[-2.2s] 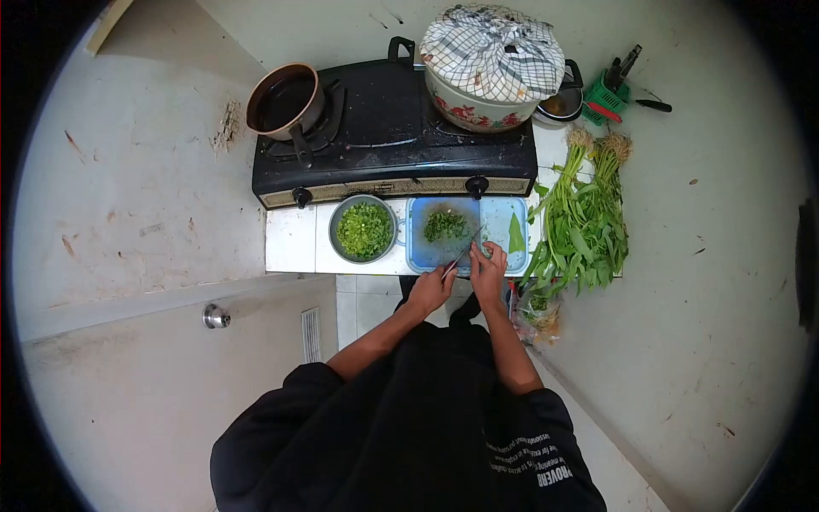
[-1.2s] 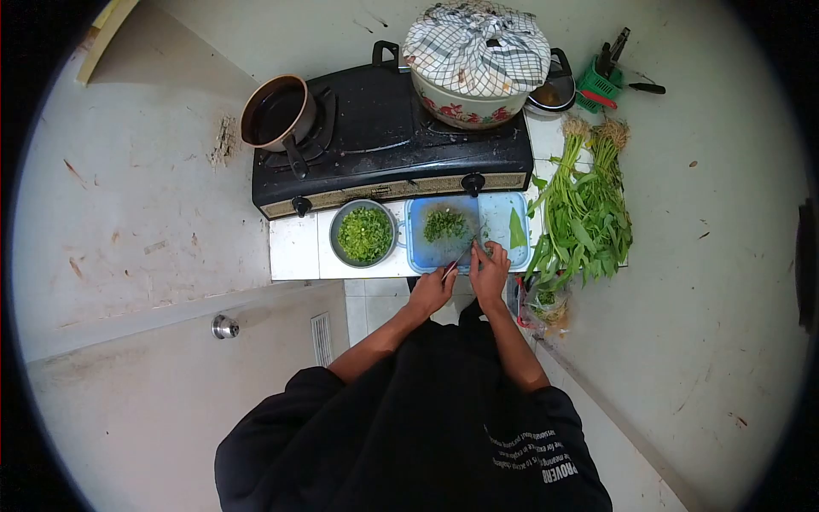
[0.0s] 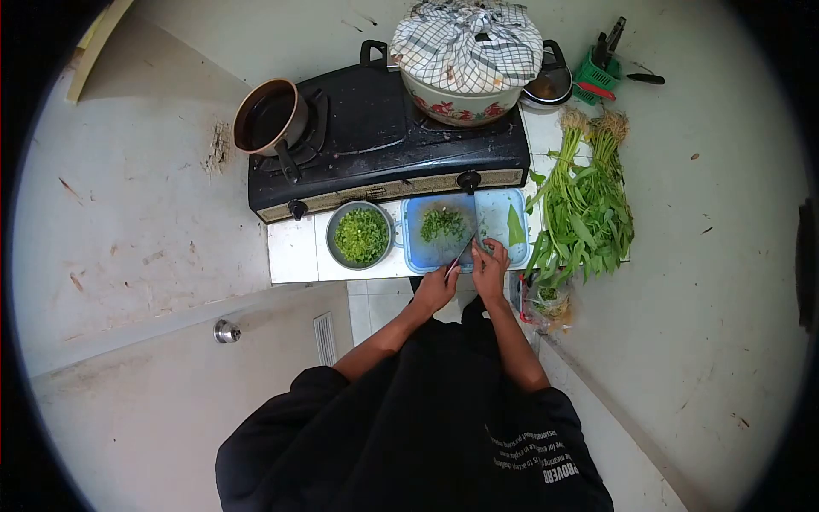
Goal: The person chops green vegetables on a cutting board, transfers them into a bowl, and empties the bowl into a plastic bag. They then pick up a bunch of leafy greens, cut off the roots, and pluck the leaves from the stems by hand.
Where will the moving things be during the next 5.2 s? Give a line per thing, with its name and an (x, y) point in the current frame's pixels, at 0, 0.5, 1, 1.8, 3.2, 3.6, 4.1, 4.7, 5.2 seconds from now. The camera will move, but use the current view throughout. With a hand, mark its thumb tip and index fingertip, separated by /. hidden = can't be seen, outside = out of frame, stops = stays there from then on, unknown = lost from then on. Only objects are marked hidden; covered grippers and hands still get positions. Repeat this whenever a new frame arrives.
red-handled kitchen knife: (458, 257) (439, 245) (420, 245) (446, 245) (442, 244) (440, 244) (449, 246) (447, 245) (443, 250)
single green leaf: (514, 228) (514, 228) (514, 228) (514, 218) (465, 240) stops
left hand: (458, 269)/(449, 275) (437, 263)/(427, 268) (417, 260)/(410, 265) (436, 262)/(426, 264) stops
right hand: (475, 253)/(474, 242) (465, 243)/(463, 239) (445, 229)/(446, 225) (515, 237)/(520, 225) (476, 249)/(478, 241) (476, 264)/(473, 247) (475, 272)/(472, 250) (475, 245)/(477, 243) (473, 256)/(471, 247)

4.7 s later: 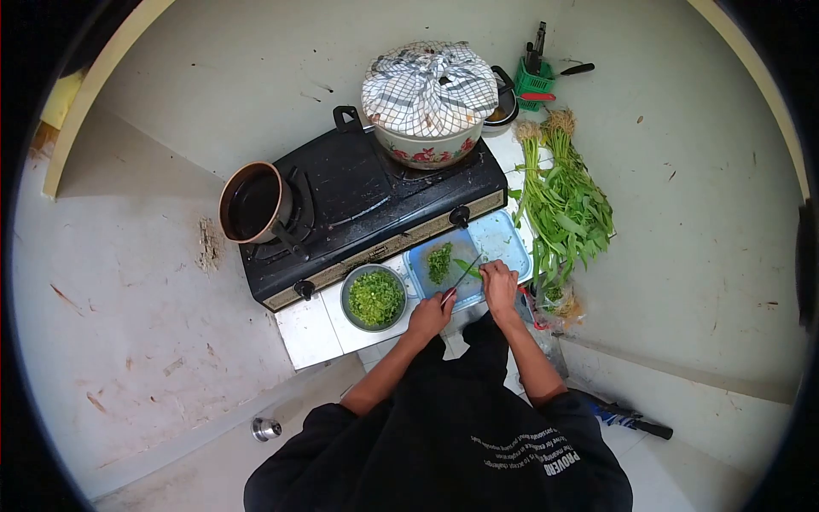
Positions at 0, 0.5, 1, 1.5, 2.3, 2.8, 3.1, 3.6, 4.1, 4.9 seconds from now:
red-handled kitchen knife: (459, 280) (457, 285) (457, 288) (454, 291) (453, 291) (452, 292) (453, 291) (453, 294) (446, 295) (441, 290)
left hand: (454, 298)/(442, 302) (453, 300)/(441, 303) (452, 306)/(441, 307) (451, 308)/(440, 312) (449, 309)/(438, 311) (446, 307)/(435, 309) (447, 310)/(436, 312) (447, 313)/(435, 315) (443, 313)/(435, 315) (438, 308)/(429, 313)
right hand: (483, 272)/(484, 269) (486, 282)/(481, 275) (484, 291)/(478, 276) (474, 289)/(476, 275) (479, 278)/(477, 275) (477, 279)/(474, 273) (480, 288)/(473, 278) (476, 291)/(473, 280) (474, 282)/(469, 275) (474, 272)/(474, 262)

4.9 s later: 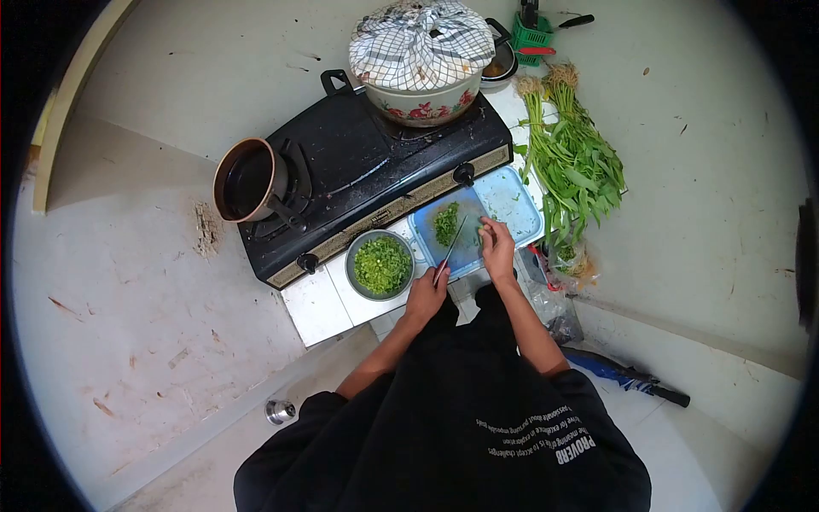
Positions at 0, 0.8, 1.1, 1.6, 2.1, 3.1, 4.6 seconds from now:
red-handled kitchen knife: (449, 252) (450, 249) (455, 252) (460, 254) (459, 250) (457, 250) (469, 239)
single green leaf: (481, 236) (476, 234) (474, 237) (474, 237) (472, 235) (470, 235) (470, 222)
left hand: (447, 271)/(439, 277) (448, 269)/(439, 274) (453, 270)/(444, 276) (459, 270)/(450, 276) (459, 265)/(448, 271) (457, 268)/(447, 273) (475, 260)/(467, 270)

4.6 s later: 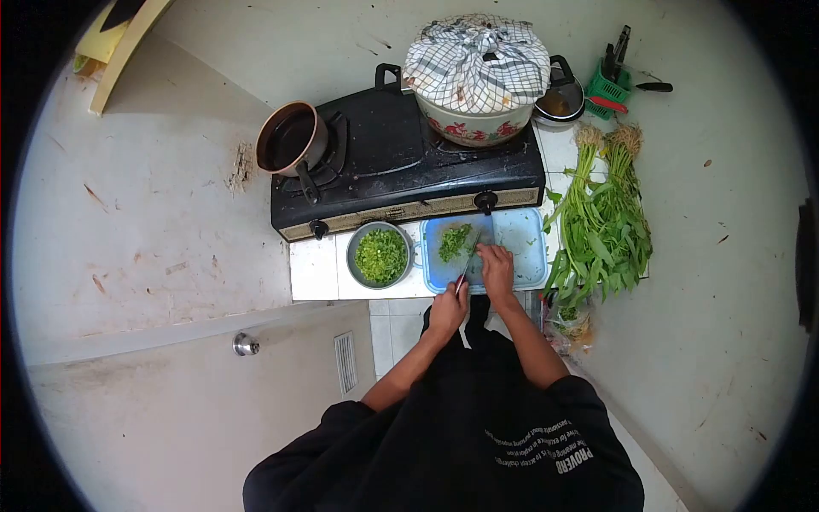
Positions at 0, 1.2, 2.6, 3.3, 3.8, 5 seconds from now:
red-handled kitchen knife: (467, 264) (467, 270) (471, 270) (474, 268) (475, 269) (438, 259)
left hand: (464, 285)/(455, 291) (468, 289)/(459, 294) (471, 284)/(461, 291) (474, 284)/(464, 291) (475, 284)/(466, 291) (440, 276)/(433, 287)
right hand: (486, 257)/(480, 251) (485, 252)/(484, 250) (489, 255)/(486, 250) (490, 259)/(486, 252) (490, 256)/(492, 240) (481, 250)/(478, 238)

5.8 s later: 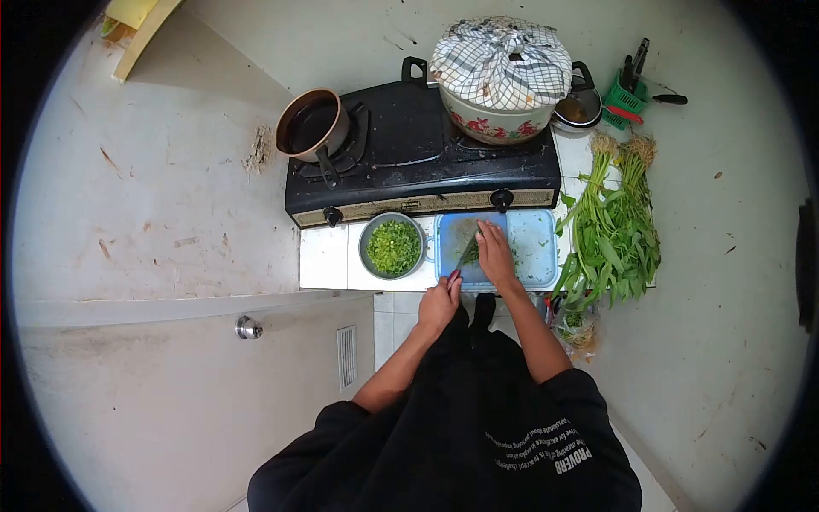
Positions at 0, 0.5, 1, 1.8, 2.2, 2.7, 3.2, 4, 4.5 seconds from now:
red-handled kitchen knife: (461, 261) (466, 268) (447, 265) (451, 262) (446, 266) (441, 289) (441, 298) (434, 296) (461, 269)
small pile of chopped greens: (472, 251) (471, 257) (471, 256) (493, 232) (455, 222) (383, 241) hidden hidden hidden
left hand: (458, 280)/(447, 288) (467, 286)/(460, 294) (450, 282)/(446, 293) (453, 281)/(447, 292) (449, 282)/(443, 293) (440, 291)/(436, 298) (444, 292)/(439, 292) (437, 292)/(433, 295) (456, 288)/(449, 287)
right hand: (479, 235)/(481, 222) (472, 244)/(473, 229) (469, 258)/(461, 245) (499, 222)/(494, 212) (462, 210)/(450, 201) (382, 233)/(378, 224) (379, 248)/(373, 244) (378, 249)/(374, 243) (473, 227)/(471, 221)

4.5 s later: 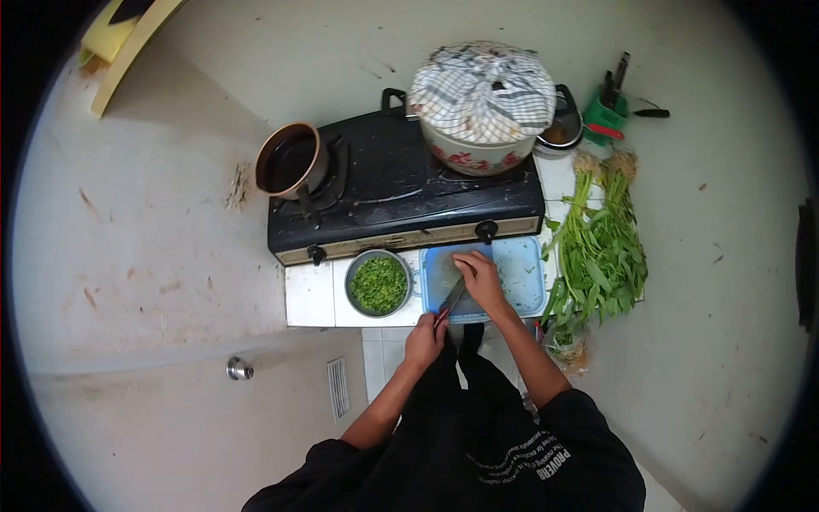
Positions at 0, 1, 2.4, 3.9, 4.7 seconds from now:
red-handled kitchen knife: (449, 302) (452, 286) stops
gray bowl: (377, 283) (378, 285) (558, 358) (572, 349) (575, 353)
left hand: (446, 323)/(438, 321) (392, 320)/(390, 314) (546, 375)/(545, 371) (574, 351)/(568, 352) (574, 346)/(570, 350)
right hand: (460, 263)/(457, 257) (466, 301)/(464, 293) (584, 379)/(585, 381) (583, 378)/(582, 373) (586, 379)/(585, 374)

